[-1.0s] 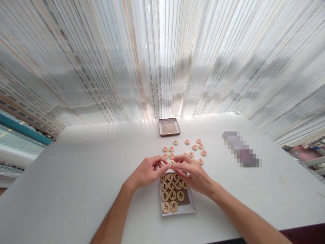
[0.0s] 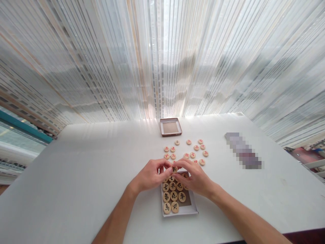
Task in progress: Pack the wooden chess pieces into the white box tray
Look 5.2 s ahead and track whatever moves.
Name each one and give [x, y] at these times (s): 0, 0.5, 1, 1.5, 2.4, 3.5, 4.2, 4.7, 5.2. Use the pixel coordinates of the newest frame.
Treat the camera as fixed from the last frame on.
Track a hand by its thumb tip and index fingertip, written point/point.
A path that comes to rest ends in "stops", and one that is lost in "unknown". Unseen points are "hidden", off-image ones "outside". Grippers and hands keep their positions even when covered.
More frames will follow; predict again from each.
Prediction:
round wooden chess piece with black character: [175, 169] [174, 169] [175, 166] [176, 166] [178, 166] [184, 153] [200, 144] [186, 181] [192, 200]
left hand: [173, 169]/[175, 172] [173, 172]/[175, 172] [175, 171]/[175, 163] [176, 169]/[177, 161] [177, 169]/[178, 167] [170, 162]/[171, 165] [170, 171]/[166, 174] stops
right hand: [176, 174]/[172, 168] [178, 172]/[173, 168] [178, 167]/[176, 164] [178, 166]/[177, 164] [177, 167]/[175, 165] [185, 159]/[183, 150] [201, 146]/[203, 144] [187, 181]/[184, 183] [194, 205]/[189, 205]

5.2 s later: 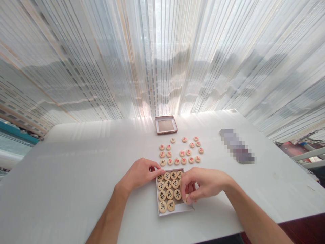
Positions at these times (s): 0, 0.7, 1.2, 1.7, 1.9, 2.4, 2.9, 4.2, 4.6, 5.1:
round wooden chess piece with black character: [187, 199] [186, 197] [185, 192] stops
round wooden chess piece with black character: [162, 163] [162, 163] [162, 163] [162, 163] [162, 163] [162, 163] [162, 163] [155, 161] [157, 156] [174, 163]
left hand: [164, 170]/[163, 175] [163, 171]/[158, 176] [162, 171]/[157, 176] [162, 171]/[158, 177] [163, 171]/[158, 175] [163, 163]/[165, 162] [162, 164]/[161, 162] [158, 164]/[156, 161] [159, 158]/[156, 155] [173, 163]/[173, 161]
right hand: [189, 203]/[184, 203] [188, 201]/[185, 199] [186, 194]/[185, 195] [189, 189]/[187, 193] [186, 181]/[184, 184] [181, 164]/[180, 165] [181, 164]/[179, 165] [180, 164]/[179, 165] [180, 164]/[178, 166] [175, 170]/[173, 161]

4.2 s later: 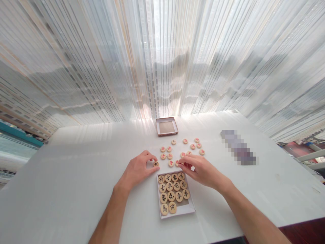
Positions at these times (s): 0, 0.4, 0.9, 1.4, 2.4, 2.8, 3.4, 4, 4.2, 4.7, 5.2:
round wooden chess piece with black character: [156, 163] [157, 158] [174, 165] [173, 164] [182, 152] [183, 153] [175, 173] [178, 197] [178, 199] [178, 197] [179, 207]
left hand: [158, 167]/[157, 163] [160, 161]/[157, 158] [173, 165]/[173, 163] [172, 167]/[172, 162] [166, 169]/[167, 169] [167, 172]/[166, 175] stops
right hand: [180, 166]/[179, 167] [180, 166]/[178, 168] [175, 172]/[173, 163] [177, 169]/[172, 162] [182, 157]/[181, 151] [183, 155]/[183, 152] [179, 177]/[178, 174] [181, 204]/[176, 200] [181, 202]/[175, 202] [186, 200]/[175, 196] [182, 210]/[181, 206]

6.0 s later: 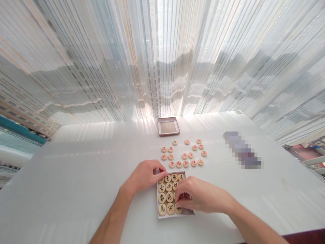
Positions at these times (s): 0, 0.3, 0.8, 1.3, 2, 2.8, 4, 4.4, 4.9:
round wooden chess piece with black character: [175, 142] [175, 142] [175, 142] [175, 142] [175, 142] [176, 144] [172, 165] [176, 160] [182, 153]
left hand: [167, 173]/[167, 176] [167, 173]/[167, 176] [167, 173]/[167, 176] [167, 171]/[166, 173] [168, 172]/[166, 176] [168, 173]/[166, 176] [170, 165]/[172, 167] [169, 167]/[170, 168] [169, 170]/[170, 173]
right hand: [182, 204]/[180, 208] [184, 201]/[182, 203] [184, 204]/[184, 202] [181, 171]/[181, 173] [184, 156]/[180, 155] [177, 144]/[175, 143] [174, 169]/[170, 163] [178, 160]/[178, 158] [182, 156]/[180, 150]

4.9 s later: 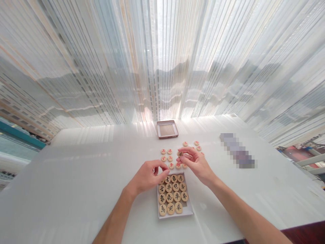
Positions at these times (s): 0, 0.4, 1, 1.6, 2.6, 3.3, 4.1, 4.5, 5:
round wooden chess piece with black character: [180, 154] [180, 153] [180, 153] [180, 153] [178, 156] [179, 186] [186, 201] [187, 208] [188, 207]
right hand: [180, 157]/[179, 151] [181, 156]/[178, 149] [180, 157]/[178, 149] [179, 158]/[176, 149] [180, 155]/[178, 156] [178, 188]/[179, 186] [190, 207]/[184, 203] [192, 206]/[188, 208] [192, 204]/[189, 208]

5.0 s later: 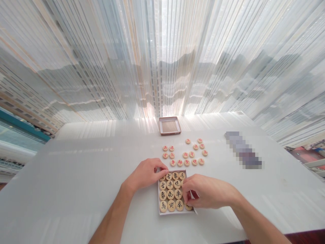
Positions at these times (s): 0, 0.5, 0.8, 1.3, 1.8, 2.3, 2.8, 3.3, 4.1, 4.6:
round wooden chess piece with red character: [180, 163] [180, 163] [180, 163] [180, 163] [180, 163] [180, 163] [180, 163] [180, 163] [185, 150] [184, 155]
right hand: [193, 202]/[190, 207] [192, 201]/[192, 200] [189, 198]/[191, 197] [201, 144]/[195, 142] [201, 143]/[198, 141] [191, 158]/[186, 158] [181, 166]/[179, 166] [181, 165]/[180, 165] [187, 156]/[184, 153] [187, 156]/[183, 157]

